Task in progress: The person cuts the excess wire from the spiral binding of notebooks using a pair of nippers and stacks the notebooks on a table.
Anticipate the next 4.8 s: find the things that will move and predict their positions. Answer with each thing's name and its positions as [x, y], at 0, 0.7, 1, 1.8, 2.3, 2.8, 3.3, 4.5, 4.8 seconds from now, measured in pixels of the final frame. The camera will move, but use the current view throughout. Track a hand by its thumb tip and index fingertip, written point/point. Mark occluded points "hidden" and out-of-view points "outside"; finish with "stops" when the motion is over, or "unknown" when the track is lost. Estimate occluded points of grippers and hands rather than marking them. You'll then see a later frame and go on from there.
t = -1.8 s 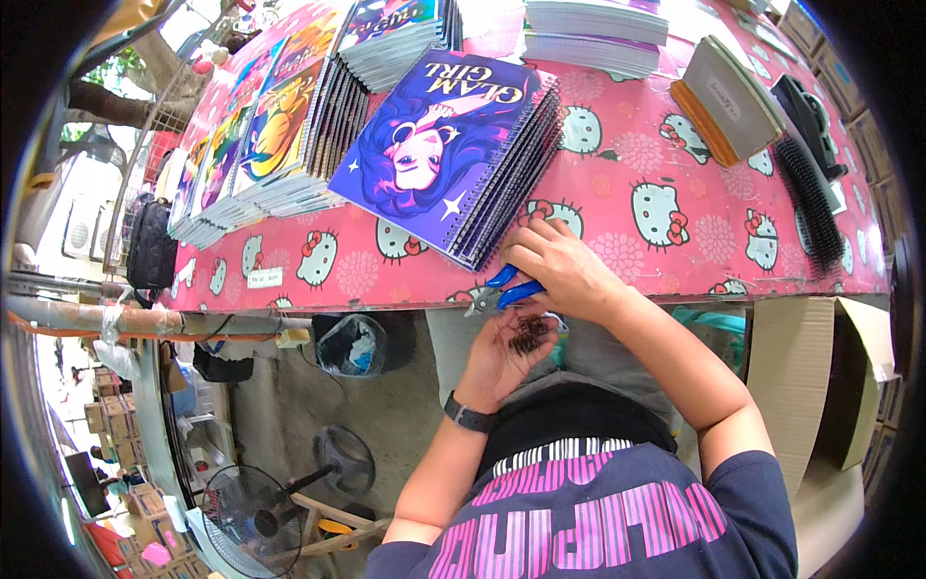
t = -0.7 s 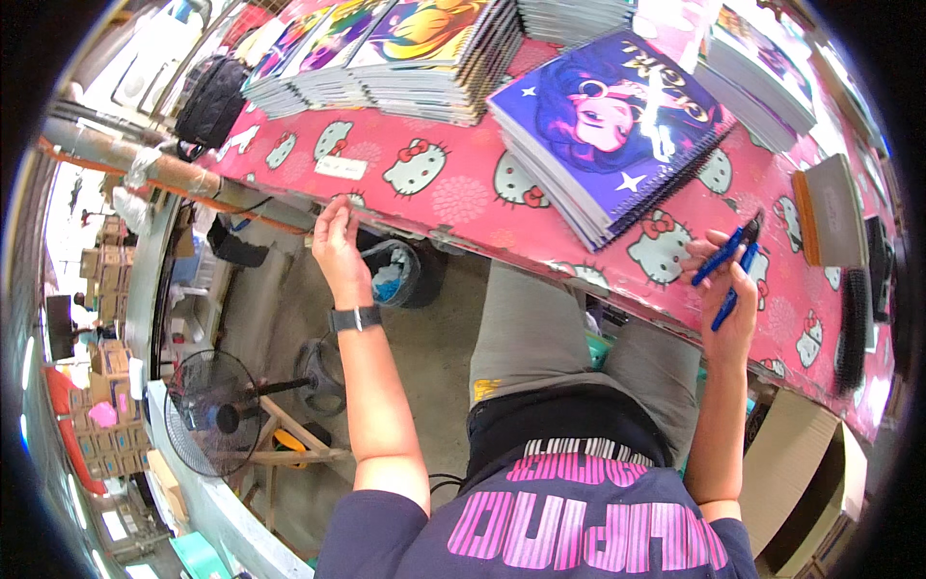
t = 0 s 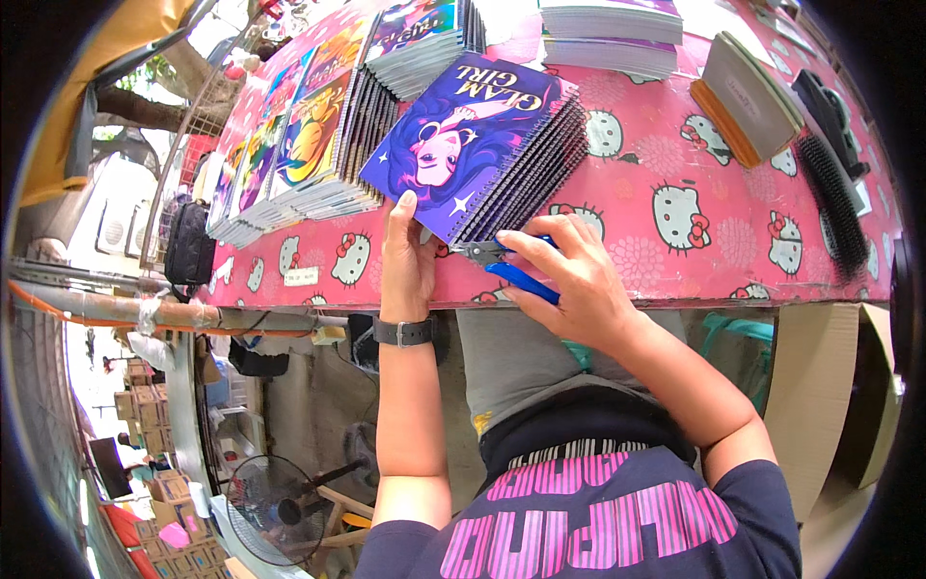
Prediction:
blue-handled nippers: [505, 261] [508, 273] [509, 265] [519, 268] [525, 271] [528, 271] [534, 282] [527, 277] [531, 275]
right hand: [516, 293]/[509, 238] [512, 297]/[509, 258] [515, 297]/[514, 244] [530, 295]/[519, 248] [528, 291]/[525, 258] [533, 292]/[528, 265] [531, 286]/[527, 276] [532, 293]/[535, 289] [542, 299]/[538, 259]

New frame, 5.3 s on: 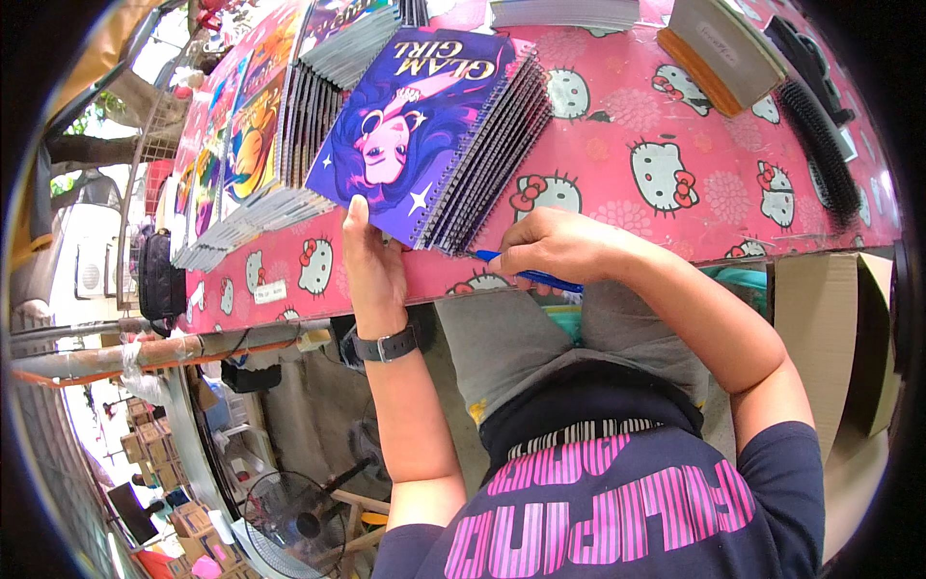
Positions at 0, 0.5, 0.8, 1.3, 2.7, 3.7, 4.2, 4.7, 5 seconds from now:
blue-handled nippers: [503, 263] [499, 259] [502, 263] [500, 260] [493, 255] [498, 254] [496, 255] [494, 251] [508, 242]
left hand: [346, 202]/[365, 180] [347, 202]/[368, 181] [354, 200]/[367, 180] [346, 200]/[368, 180] [449, 256]/[405, 243] [440, 259]/[414, 245] [443, 262]/[419, 246] [462, 273]/[449, 260] [457, 289]/[453, 269]
right hand: [503, 277]/[515, 269] [506, 279]/[511, 265] [518, 285]/[515, 248] [509, 278]/[510, 252] [511, 271]/[512, 241] [509, 272]/[515, 239] [506, 279]/[511, 246] [508, 265]/[524, 251] [522, 264]/[523, 228]

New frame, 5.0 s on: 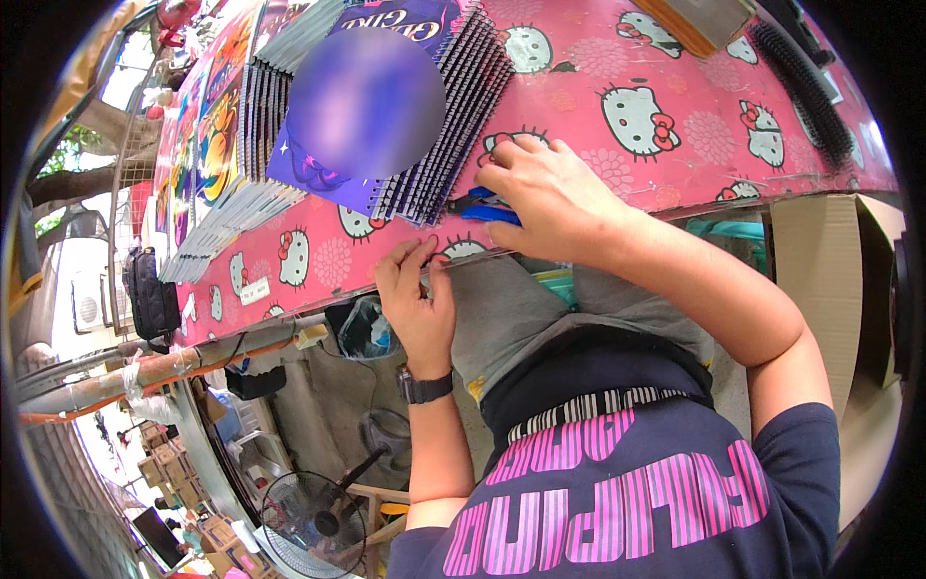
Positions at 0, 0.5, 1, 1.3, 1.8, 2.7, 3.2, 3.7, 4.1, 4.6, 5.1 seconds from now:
blue-handled nippers: [479, 206] [477, 221] [517, 190] [582, 144] [576, 159] [711, 151] [548, 165] [526, 152] [531, 150] [534, 160] [534, 160]
stack of purple Glam Girl spiral notebooks: [383, 110] [383, 110] [383, 110] [383, 110] [389, 105] [493, 54] [469, 38] stops
left hand: [435, 261]/[428, 242] [441, 269]/[433, 252] [329, 319]/[324, 318] [301, 360]/[292, 356] [266, 173]/[317, 140] [672, 145]/[594, 81] [456, 169]/[422, 150] [471, 157]/[444, 142] [471, 163]/[444, 150] [475, 166]/[445, 155] [473, 167]/[445, 158]
right hand: [496, 226]/[493, 189] [484, 241]/[484, 207] [523, 218]/[519, 168] [584, 166]/[572, 125] [592, 130]/[557, 147] [732, 138]/[694, 121] [572, 190]/[566, 137] [558, 177]/[556, 135] [559, 163]/[558, 132] [558, 176]/[561, 150] [560, 181]/[561, 139]

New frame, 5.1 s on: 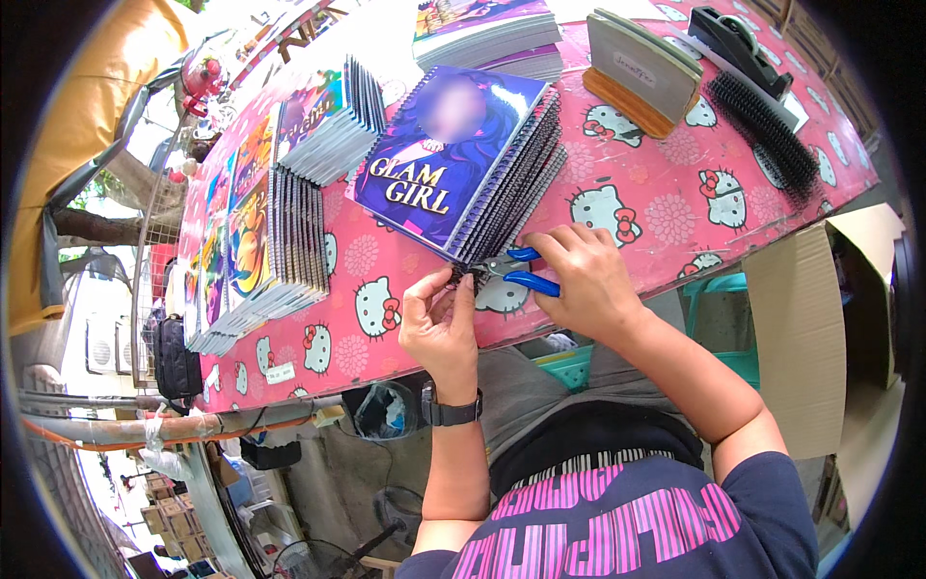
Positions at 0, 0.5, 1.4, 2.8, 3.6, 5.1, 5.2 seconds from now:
blue-handled nippers: [517, 268] [528, 272] [520, 271] [510, 277] [523, 273] [597, 260] [587, 264]
left hand: [466, 278]/[443, 272] [467, 282]/[446, 276] [474, 279]/[456, 271] [468, 289]/[459, 280] [475, 291]/[466, 283] [312, 417]/[296, 417] [302, 396]/[285, 391]
right hand: [539, 283]/[538, 248] [547, 290]/[550, 267] [544, 286]/[539, 258] [542, 290]/[534, 258] [554, 279]/[548, 257] [595, 289]/[583, 249] [587, 294]/[573, 254]

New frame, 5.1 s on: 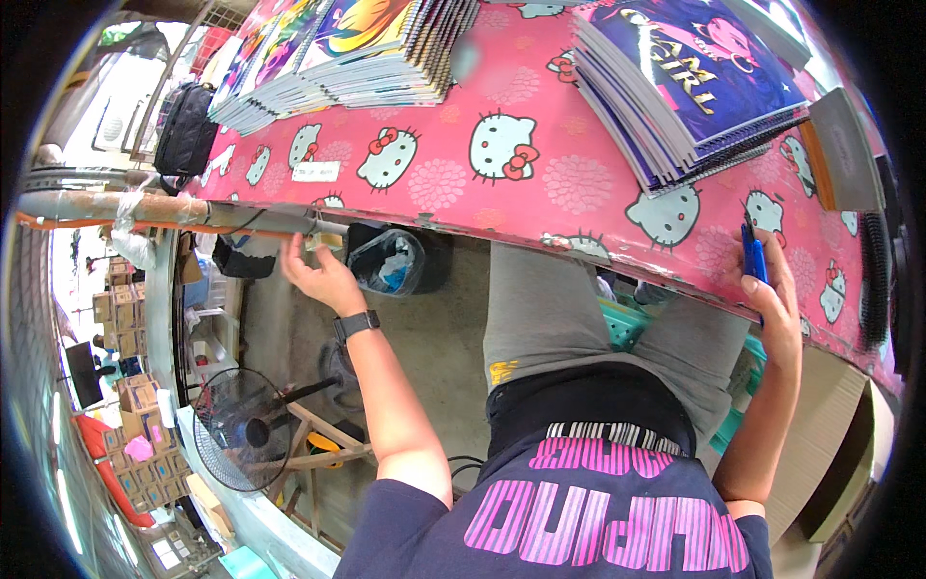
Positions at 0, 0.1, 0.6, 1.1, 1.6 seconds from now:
blue-handled nippers: [752, 256] [746, 254] [699, 212] [693, 216] [686, 208]
left hand: [318, 248]/[298, 241] [329, 216]/[309, 203] [616, 67]/[619, 79] [610, 73]/[615, 81] [601, 69]/[608, 82]
right hand: [744, 281]/[737, 236] [739, 281]/[731, 234] [689, 250]/[721, 194] [694, 238]/[688, 213] [684, 247]/[692, 201]

